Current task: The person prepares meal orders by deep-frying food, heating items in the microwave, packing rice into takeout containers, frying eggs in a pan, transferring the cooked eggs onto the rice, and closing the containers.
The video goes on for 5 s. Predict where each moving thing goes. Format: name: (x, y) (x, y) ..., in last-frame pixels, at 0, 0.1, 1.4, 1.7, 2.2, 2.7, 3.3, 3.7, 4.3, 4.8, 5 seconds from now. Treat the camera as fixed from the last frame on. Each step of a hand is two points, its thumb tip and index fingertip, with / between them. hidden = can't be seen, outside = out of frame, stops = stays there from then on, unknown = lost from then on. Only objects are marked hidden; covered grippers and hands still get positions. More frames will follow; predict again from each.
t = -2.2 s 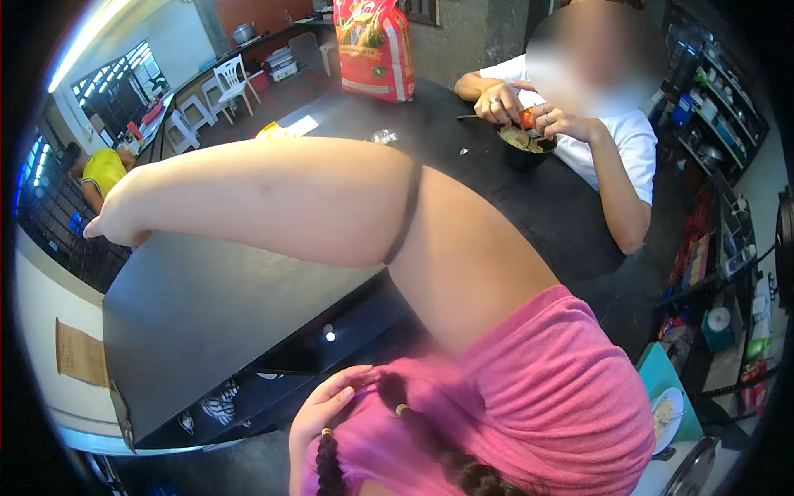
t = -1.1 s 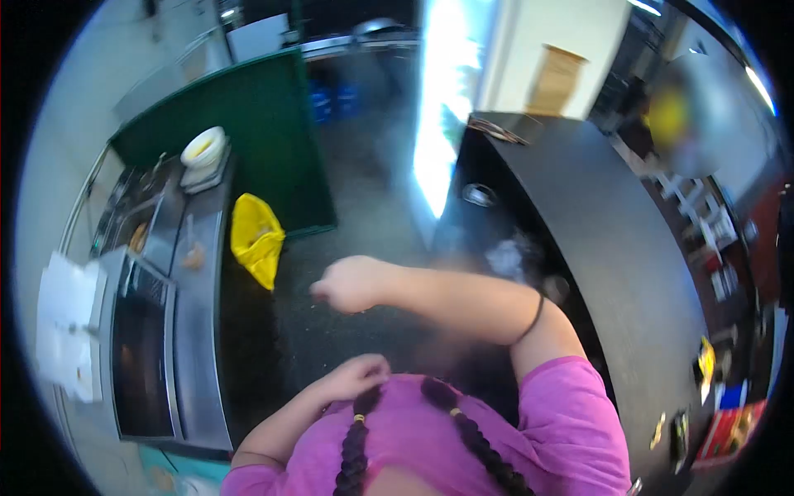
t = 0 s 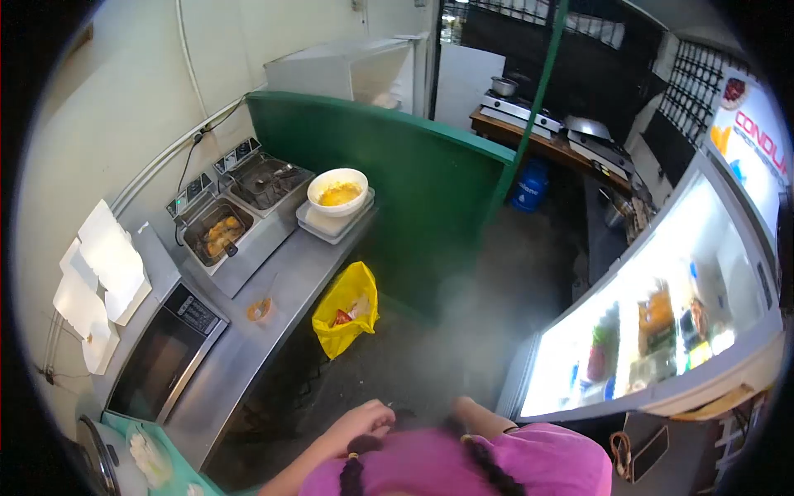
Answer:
microwave door: (155, 366) (155, 366) (155, 366) (155, 366) (155, 366) (155, 366) (155, 366) (154, 373) (166, 421) (163, 427) (158, 427)
white measuring cup: hidden hidden hidden hidden hidden hidden hidden hidden (150, 344) (143, 350) (137, 362)
left hand: (388, 425)/(391, 418) (371, 408)/(369, 402) (215, 375)/(215, 369) (231, 369)/(228, 359) (250, 324)/(246, 322) (185, 375)/(183, 374) (165, 418)/(165, 414) (135, 386)/(128, 376) (140, 405)/(144, 400) (143, 435)/(148, 425) (147, 442)/(147, 431)
right hand: (452, 412)/(451, 409) (406, 379)/(397, 372) (247, 320)/(251, 320) (251, 283)/(249, 281) (227, 239)/(222, 247) (214, 329)/(217, 307) (214, 327)/(218, 311) (212, 330)/(215, 316) (177, 368)/(174, 371) (140, 354)/(135, 336) (138, 374)/(126, 350)

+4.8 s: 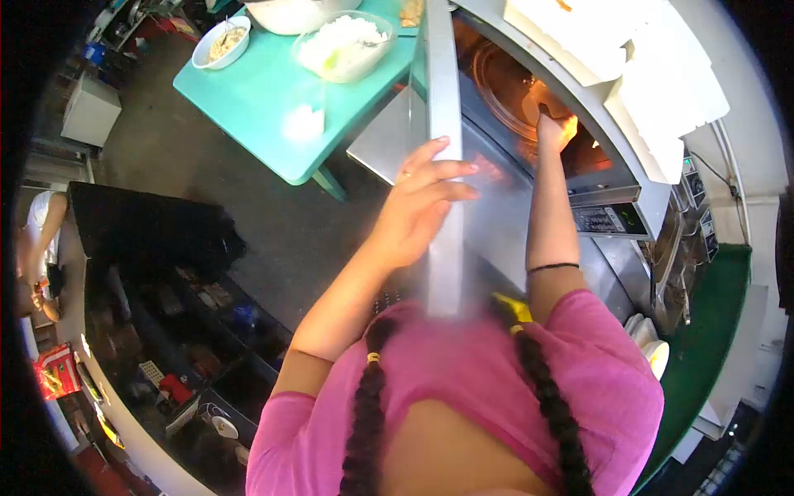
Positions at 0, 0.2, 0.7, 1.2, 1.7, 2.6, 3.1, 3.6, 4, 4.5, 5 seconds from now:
microwave door: (440, 161) (439, 150) (432, 140) (439, 142) (442, 132) (467, 107) (467, 107) (467, 107) (477, 139) (456, 132) (456, 132)
white measuring cup: (543, 102) (527, 90) (535, 102) (541, 112) (549, 166) (591, 27) (579, 41) (701, 97) (575, 200) (545, 107) (563, 172)
left hand: (451, 199)/(470, 193) (429, 196)/(455, 190) (419, 194)/(446, 189) (441, 201)/(467, 190) (444, 177)/(468, 165) outside outside (501, 16)/(507, 5) (468, 59)/(487, 44) (360, 193)/(385, 169) (299, 188)/(308, 176)
right hand: (541, 98)/(568, 96) (509, 88)/(547, 75) (543, 58)/(566, 58) (556, 102)/(551, 99) (579, 192)/(566, 203) (615, 19)/(623, 33) (580, 36)/(590, 36) (734, 108)/(723, 134) (599, 212)/(582, 228) (543, 119)/(536, 122) (590, 203)/(576, 215)

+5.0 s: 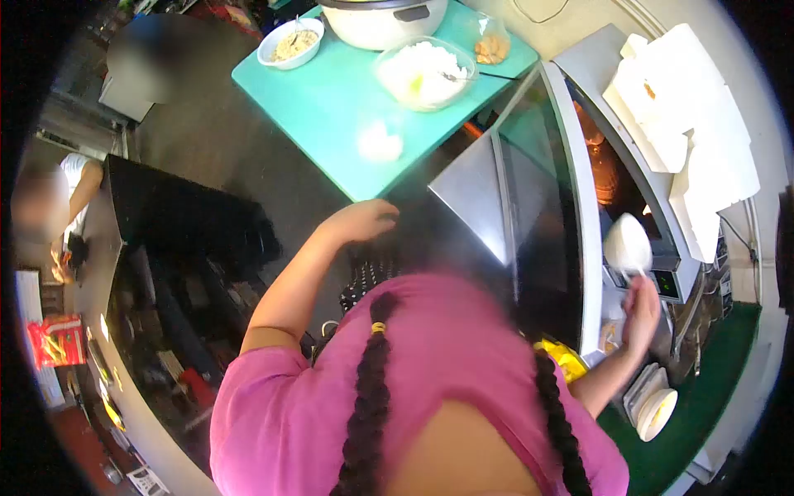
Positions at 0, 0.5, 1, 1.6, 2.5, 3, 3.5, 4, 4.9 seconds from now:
white measuring cup: (628, 244) (438, 60) (270, 96) (402, 62) (396, 58) (410, 73) (408, 82) hidden hidden
white rice paddle with green handle: (418, 78) (418, 78) (418, 78) (424, 75) (435, 69) (435, 77) (421, 80) hidden hidden
left hand: (391, 220)/(398, 209) (327, 129)/(335, 103) (271, 111)/(274, 115) (277, 131)/(278, 129) (382, 48)/(383, 48) (397, 65)/(393, 67) (392, 76)/(400, 75) (400, 77)/(401, 77) (407, 66)/(407, 73)
right hand: (647, 276)/(635, 284) (427, 119)/(429, 120) (263, 134)/(260, 114) (397, 75)/(411, 73) (439, 70)/(443, 75) (455, 84)/(454, 87) (408, 88)/(410, 93) (394, 75)/(394, 78) (401, 78)/(403, 83)

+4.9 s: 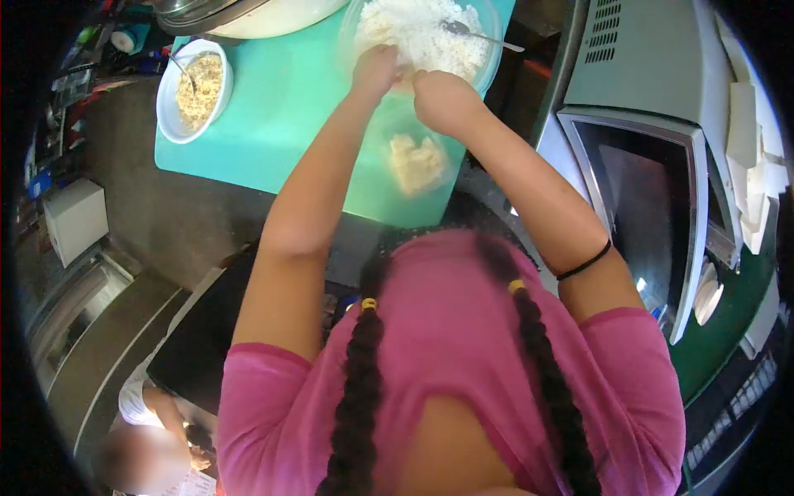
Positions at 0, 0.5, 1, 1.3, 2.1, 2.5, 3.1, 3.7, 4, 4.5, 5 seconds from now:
white measuring cup: hidden (398, 74) (398, 76) (407, 76) (412, 61) (420, 46) (417, 53) (385, 54) (376, 47) (360, 62) (353, 84)
white rice paddle with green handle: hidden (471, 34) (407, 48) (403, 42) (467, 51) (449, 46) (414, 46) (412, 48) (415, 18) outside outside
left hand: (397, 45)/(399, 52) (392, 59)/(396, 70) (394, 58)/(398, 71) (396, 54)/(401, 67) (394, 52)/(397, 64) (381, 52)/(379, 66) (381, 45)/(383, 58) (357, 38)/(360, 53) (354, 41)/(355, 57) (345, 46)/(353, 59) (341, 61)/(352, 71)
right hand: (423, 95)/(425, 94) (498, 60)/(493, 50) (429, 70)/(418, 57) (419, 56)/(413, 48) (495, 70)/(481, 64) (478, 59)/(464, 44) (454, 67)/(437, 51) (447, 64)/(427, 51) (460, 40)/(446, 27) (439, 24)/(432, 7) (453, 41)/(444, 25)

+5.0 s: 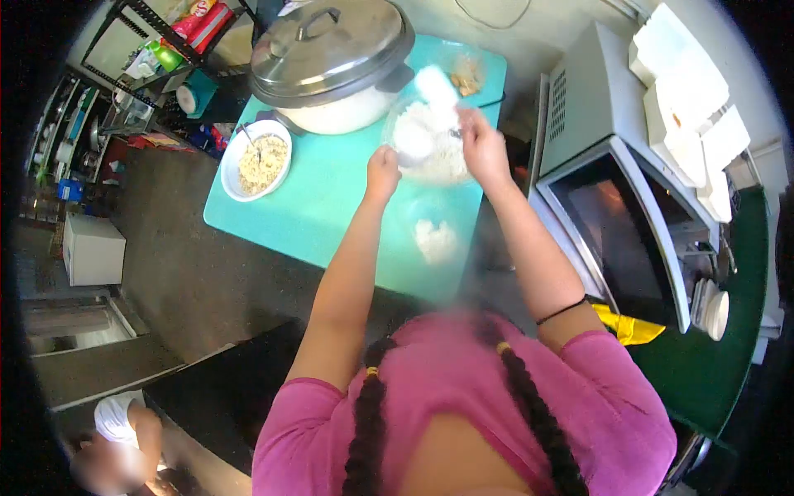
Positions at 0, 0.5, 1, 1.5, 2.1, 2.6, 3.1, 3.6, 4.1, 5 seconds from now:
microwave door: (618, 233) (618, 233) (618, 233) (619, 239) (603, 236) (610, 209) (606, 189) (612, 191) stops
white measuring cup: (413, 140) (425, 172) (660, 362) (715, 301) (683, 209) (699, 225) hidden hidden hidden hidden
white rice paddle with green handle: (440, 93) (451, 138) (465, 150) stops
left hand: (392, 145)/(398, 154) (391, 172)/(401, 178) (566, 299)/(567, 302) (681, 302)/(699, 291) (660, 317)/(672, 304) (681, 273)/(689, 263) (686, 242)/(696, 236) (718, 345)/(711, 349) (712, 428)/(706, 420) unknown
right hand: (460, 124)/(454, 116) (468, 167)/(453, 140) (588, 363)/(656, 303) (686, 298)/(713, 275) (645, 180)/(652, 167) (681, 268)/(686, 261) (691, 246)/(702, 247) (664, 250)/(682, 244) (660, 243)/(677, 242) (496, 438)/(494, 440)

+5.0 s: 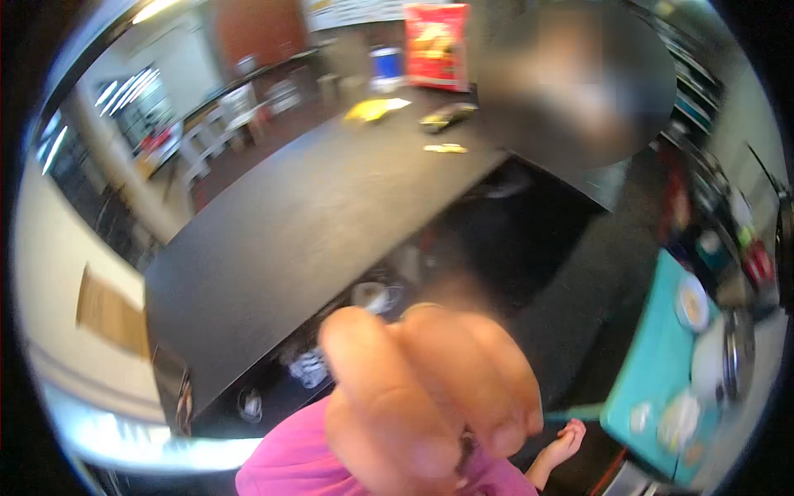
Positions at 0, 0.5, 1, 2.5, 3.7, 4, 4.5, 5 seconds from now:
left hand: outside (244, 299)/(262, 311) (362, 253)/(379, 238) outside outside stops
right hand: (568, 428)/(566, 425) (488, 376)/(488, 369) (486, 380)/(487, 378) unknown

